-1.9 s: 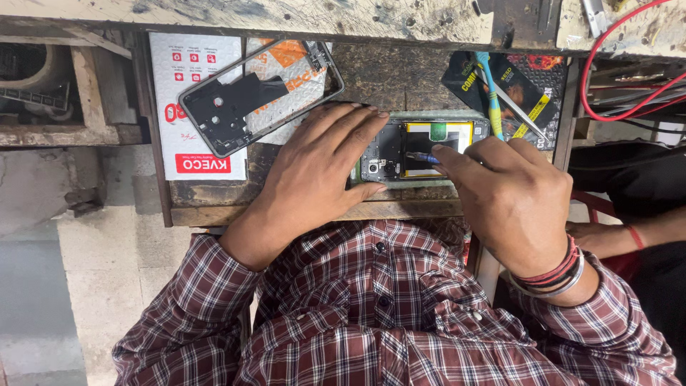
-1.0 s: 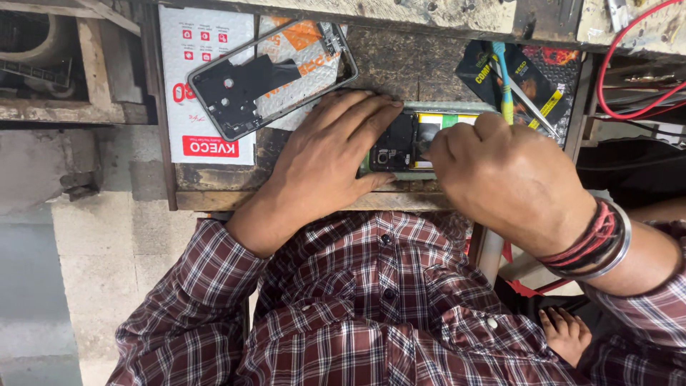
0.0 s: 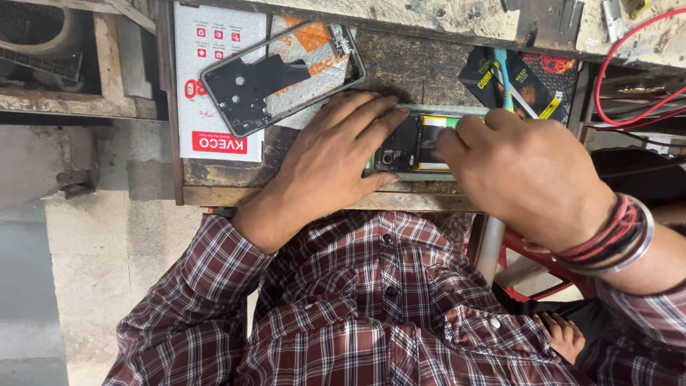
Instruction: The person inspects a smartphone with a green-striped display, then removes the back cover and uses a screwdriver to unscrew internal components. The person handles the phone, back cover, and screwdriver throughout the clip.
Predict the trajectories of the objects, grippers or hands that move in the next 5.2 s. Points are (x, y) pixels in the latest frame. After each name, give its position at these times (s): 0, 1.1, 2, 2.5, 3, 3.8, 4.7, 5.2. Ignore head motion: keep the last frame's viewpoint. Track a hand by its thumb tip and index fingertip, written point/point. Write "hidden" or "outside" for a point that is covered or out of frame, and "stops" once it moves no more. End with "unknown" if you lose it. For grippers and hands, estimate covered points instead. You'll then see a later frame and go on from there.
small blue precision screwdriver: (433, 152) (443, 151) (443, 122) hidden hidden hidden hidden (455, 112)
left hand: (391, 186)/(398, 110) (390, 158)/(389, 144) (382, 152)/(389, 143) (382, 151)/(388, 143) (381, 150)/(387, 144) (383, 149)/(387, 143) (380, 149)/(385, 143) (379, 138)/(388, 129)
right hand: (471, 158)/(461, 148) (453, 159)/(450, 142) (458, 128)/(457, 116) (454, 132)/(457, 126) (456, 125)/(459, 119) (456, 131)/(450, 122) (457, 131)/(444, 119) (465, 133)/(446, 119)

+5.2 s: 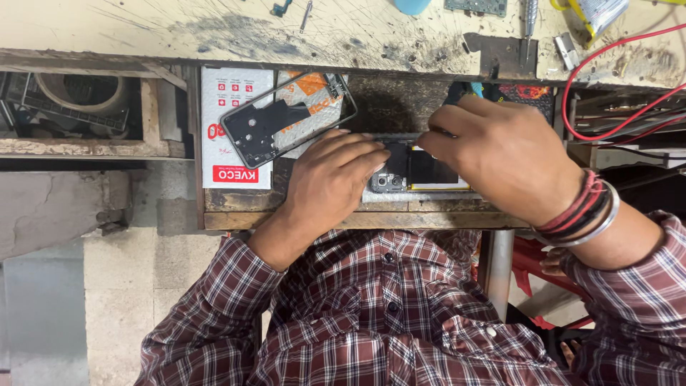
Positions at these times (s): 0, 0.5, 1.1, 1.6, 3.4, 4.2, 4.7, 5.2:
small blue precision screwdriver: (442, 135) (425, 153) (432, 185) hidden hidden hidden hidden hidden
left hand: (377, 162)/(385, 154) (377, 161)/(383, 148) (385, 173)/(387, 165) (382, 172)/(386, 167) outside/(286, 373) unknown
right hand: (453, 154)/(434, 142) (427, 161)/(428, 145) (453, 192)/(450, 182) (453, 211)/(436, 196) (421, 214)/(428, 208) (407, 213)/(416, 212) (392, 238)/(406, 233) (414, 215)/(403, 198)

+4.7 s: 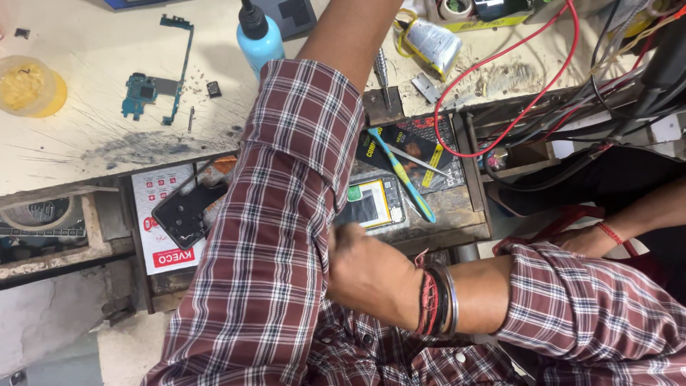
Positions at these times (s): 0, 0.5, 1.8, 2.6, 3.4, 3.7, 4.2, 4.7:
small blue precision screwdriver: hidden hidden (365, 220) (369, 208) (340, 202) hidden hidden hidden
right hand: (350, 277)/(362, 269) (351, 254)/(339, 240) (402, 229)/(373, 218) (380, 213)/(374, 204) (354, 204)/(349, 197) (357, 216)/(343, 207) (344, 215)/(349, 206) (336, 224)/(341, 210)

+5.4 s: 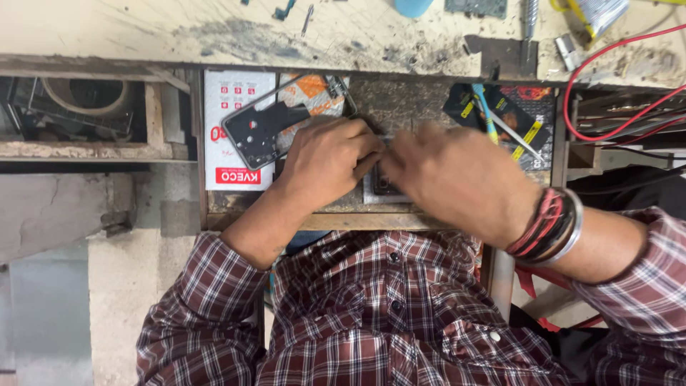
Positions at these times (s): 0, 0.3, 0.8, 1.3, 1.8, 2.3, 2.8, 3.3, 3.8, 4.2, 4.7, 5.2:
small blue precision screwdriver: hidden hidden (414, 139) (428, 167) (413, 178) hidden hidden hidden hidden hidden (419, 172) (419, 144)
left hand: (375, 157)/(374, 150) (380, 157)/(377, 151) (391, 149)/(391, 138) (397, 152)/(397, 142) (393, 157)/(390, 154) (386, 156)/(389, 155) (384, 155)/(389, 156) (378, 155)/(391, 153) (382, 157)/(392, 154) (382, 155)/(391, 154) (395, 155)/(395, 146) (374, 137)/(383, 133)
right hand: (418, 172)/(417, 159) (421, 173)/(417, 164) (446, 171)/(414, 157) (442, 168)/(440, 159) (444, 192)/(422, 173) (426, 197)/(433, 191) (420, 185)/(429, 178) (430, 183)/(430, 173) (429, 184)/(424, 173) (438, 183)/(431, 176) (458, 178)/(428, 164) (432, 152)/(429, 140)

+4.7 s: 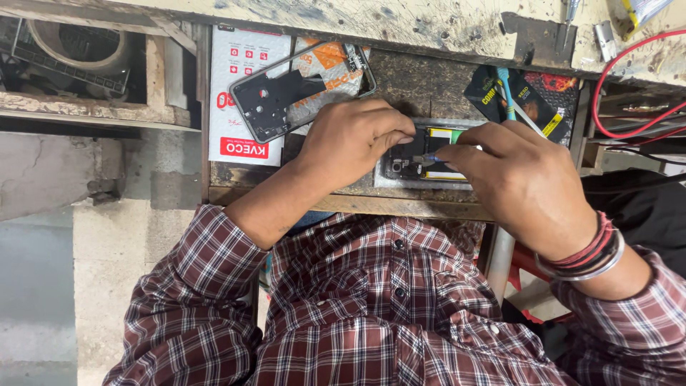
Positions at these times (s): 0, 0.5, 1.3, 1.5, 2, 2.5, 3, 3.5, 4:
small blue precision screwdriver: (432, 159) (434, 130) hidden hidden hidden hidden hidden hidden (433, 124)
left hand: (407, 140)/(407, 130) (387, 119)/(397, 115) (380, 154)/(406, 161) (378, 153)/(407, 161) (375, 139)/(389, 151) (370, 129)/(374, 131) (371, 131)/(376, 128) (372, 128)/(377, 122) (393, 118)/(390, 107)
right hand: (472, 168)/(442, 151) (447, 139)/(445, 126) (425, 141)/(427, 136) (433, 130)/(436, 120) (431, 133)/(434, 123) (437, 133)/(436, 122) (442, 132)/(434, 121) (437, 131)/(432, 122) (448, 130)/(434, 114)

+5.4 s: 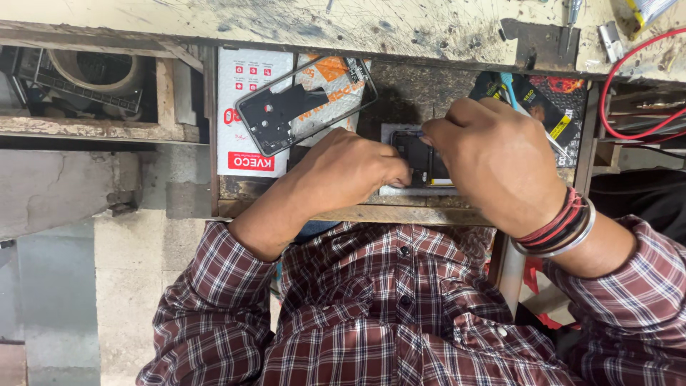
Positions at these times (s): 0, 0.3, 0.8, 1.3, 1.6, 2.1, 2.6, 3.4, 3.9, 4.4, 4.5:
left hand: (384, 173)/(402, 179) (383, 174)/(403, 179) (388, 169)/(396, 177) (383, 171)/(402, 183) (383, 177)/(400, 182) (382, 174)/(403, 182) (380, 176)/(401, 182) (386, 175)/(403, 184) (383, 176)/(402, 183) (386, 143)/(390, 149) (377, 127)/(385, 129)
right hand: (436, 146)/(434, 135) (425, 157)/(422, 148) (408, 143)/(418, 138) (414, 144)/(425, 138) (410, 152)/(426, 144) (417, 146)/(423, 138) (423, 147)/(426, 134) (426, 146)/(424, 137) (429, 145)/(426, 134) stops

